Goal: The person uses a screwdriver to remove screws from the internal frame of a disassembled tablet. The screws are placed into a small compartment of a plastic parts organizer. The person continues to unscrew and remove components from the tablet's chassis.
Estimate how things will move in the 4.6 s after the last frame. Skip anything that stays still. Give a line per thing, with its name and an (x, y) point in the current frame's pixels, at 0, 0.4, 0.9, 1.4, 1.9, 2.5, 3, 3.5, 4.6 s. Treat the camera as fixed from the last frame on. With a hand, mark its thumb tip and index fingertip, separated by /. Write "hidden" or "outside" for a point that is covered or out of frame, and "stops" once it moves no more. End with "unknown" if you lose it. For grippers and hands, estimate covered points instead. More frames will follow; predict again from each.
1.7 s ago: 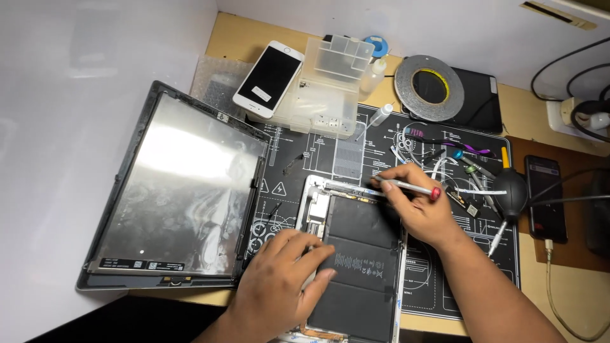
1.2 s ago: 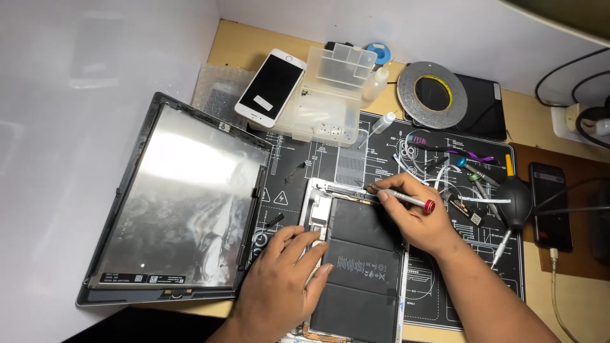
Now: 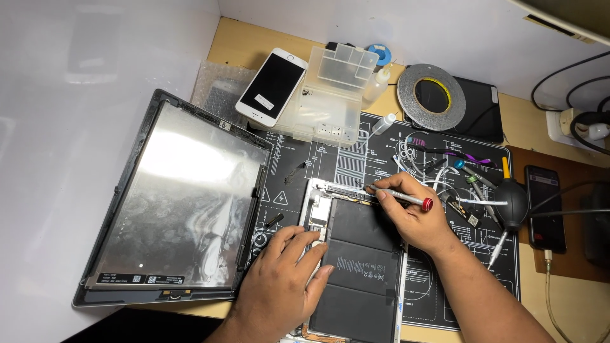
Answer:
silver precision screwdriver with red cap: (402, 196) (401, 196) (402, 196) (410, 195) (400, 206) (393, 207) (370, 182) (362, 186) (361, 180)
right hand: (382, 192)/(377, 188) (380, 191)/(375, 187) (380, 191)/(376, 188) (386, 189)/(382, 184) (373, 203)/(369, 197) (369, 204)/(365, 202) (354, 193)/(349, 183) (359, 198)/(372, 167) (370, 183)/(370, 157)

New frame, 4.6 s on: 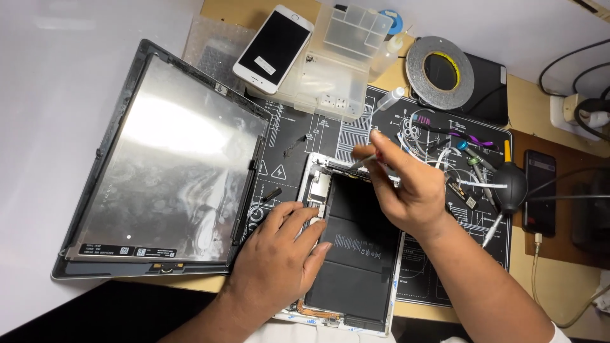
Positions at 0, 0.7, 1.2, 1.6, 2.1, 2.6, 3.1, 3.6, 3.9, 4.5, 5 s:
silver precision screwdriver with red cap: (364, 161) (370, 156) (366, 162) (386, 159) (408, 91) (386, 88) (391, 88) (385, 86) stops
left hand: (327, 244)/(323, 224) (296, 230)/(300, 193) (299, 228)/(310, 191) (327, 242)/(319, 211) (333, 249)/(326, 223) stops
right hand: (373, 165)/(377, 137) (366, 162)/(383, 127) (366, 161)/(377, 139) (380, 171)/(425, 121) (385, 98)/(389, 88) (364, 94)/(363, 91) (369, 93)/(369, 89) (364, 93)/(365, 88) stops

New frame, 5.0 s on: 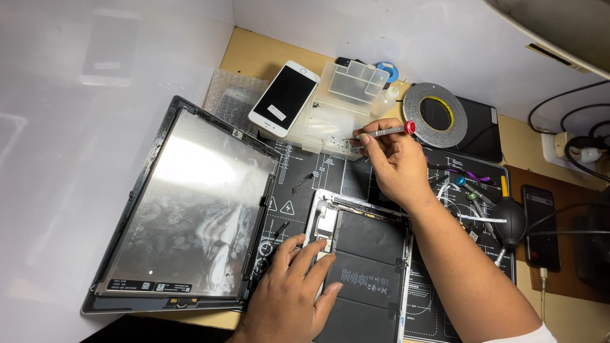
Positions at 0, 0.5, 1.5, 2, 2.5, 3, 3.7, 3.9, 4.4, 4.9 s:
silver precision screwdriver with red cap: (384, 132) (383, 131) (397, 134) (407, 217) (377, 245) (372, 245) (348, 239) (341, 248) (338, 247) (336, 246)
left hand: (339, 285)/(332, 258) (338, 285)/(332, 258) (339, 285)/(332, 258) (336, 281)/(332, 257) (325, 276)/(324, 263) (324, 276)/(322, 264) (319, 274)/(324, 262) (320, 276)/(327, 265) (322, 276)/(322, 269) (322, 276)/(323, 264)
right hand: (365, 137)/(365, 133) (363, 137)/(364, 133) (376, 138)/(377, 133) (383, 222)/(379, 213) (359, 253)/(357, 242) (353, 254)/(350, 243) (345, 253)/(363, 219) (356, 259)/(347, 236) (335, 257)/(357, 260) (343, 244)/(364, 250)

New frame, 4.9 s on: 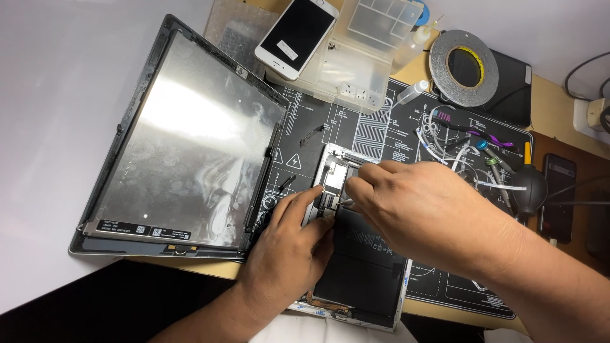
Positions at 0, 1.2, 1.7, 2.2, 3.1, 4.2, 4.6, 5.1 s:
silver precision screwdriver with red cap: (348, 202) (475, 223) (501, 235) (499, 251) (470, 143) (419, 96) stops
open tablet chassis with black battery: (358, 239) (361, 235) (376, 228) (387, 226) (390, 235) (384, 230) stops
left hand: (330, 233)/(331, 221) (304, 222)/(319, 181) (332, 197)/(343, 160) (313, 235)/(326, 204) (318, 238)/(334, 199) (318, 231)/(330, 207) stops
right hand: (356, 201)/(378, 208) (475, 229)/(496, 200) (534, 243)/(521, 237) (504, 249)/(507, 249) (432, 138)/(429, 132) (389, 96)/(392, 98) stops

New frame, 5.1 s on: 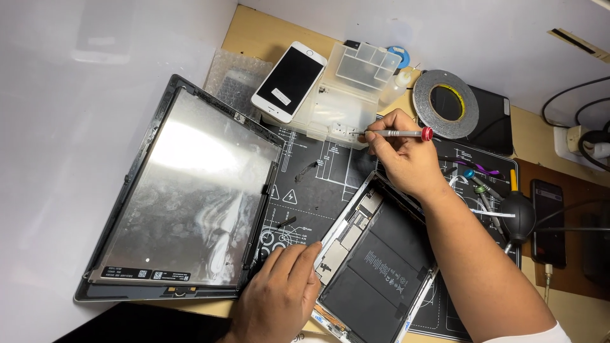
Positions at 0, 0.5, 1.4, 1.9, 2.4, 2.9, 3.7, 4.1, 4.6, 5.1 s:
silver precision screwdriver with red cap: (396, 133) (397, 134) (395, 134) (396, 133) (419, 198) (379, 276) (372, 277) (377, 279) (368, 287) (367, 287)
left hand: (307, 267)/(319, 243) (306, 266)/(319, 242) (305, 268)/(319, 242) (305, 267)/(319, 241) (303, 257)/(313, 230) (298, 281)/(303, 250) (306, 288)/(308, 274) (306, 286)/(308, 272) (312, 279)/(308, 275) (308, 277)/(308, 278)
right hand: (372, 134)/(373, 137) (372, 135)/(375, 137) (371, 134)/(374, 136) (372, 133)/(375, 136) (385, 196)/(384, 191) (345, 279)/(342, 273) (342, 281)/(342, 278) (344, 282)/(345, 278) (339, 291)/(341, 288) (337, 291)/(340, 289)

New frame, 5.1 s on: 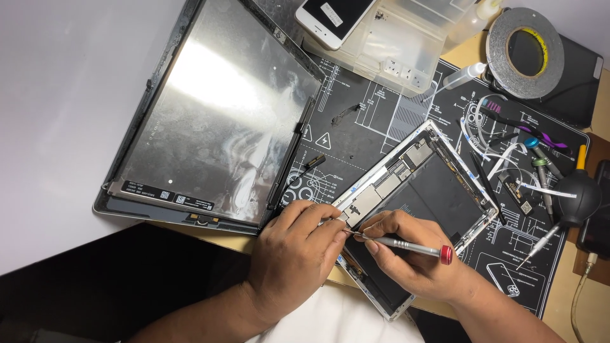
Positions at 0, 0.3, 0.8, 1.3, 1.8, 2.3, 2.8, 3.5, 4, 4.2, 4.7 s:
silver precision screwdriver with red cap: (406, 245) (407, 243) (408, 243) (404, 227) (399, 228) (370, 219) (368, 217) (373, 218) hidden hidden hidden
left hand: (340, 226)/(339, 226) (341, 226)/(340, 228) (342, 224)/(340, 225) (340, 228)/(336, 225) (339, 228)/(336, 226) (336, 227)/(335, 213) (318, 227)/(333, 233) (325, 227)/(341, 227) (340, 228)/(336, 223) (328, 228)/(347, 223) (333, 226)/(337, 225)
right hand: (372, 244)/(374, 242) (372, 244)/(374, 240) (375, 244)/(374, 241) (371, 228)/(369, 221) (367, 228)/(367, 223) (350, 227)/(347, 209) (355, 224)/(358, 207) (368, 225)/(372, 213) (363, 233)/(359, 218) (374, 226)/(365, 205) (356, 238)/(362, 214)

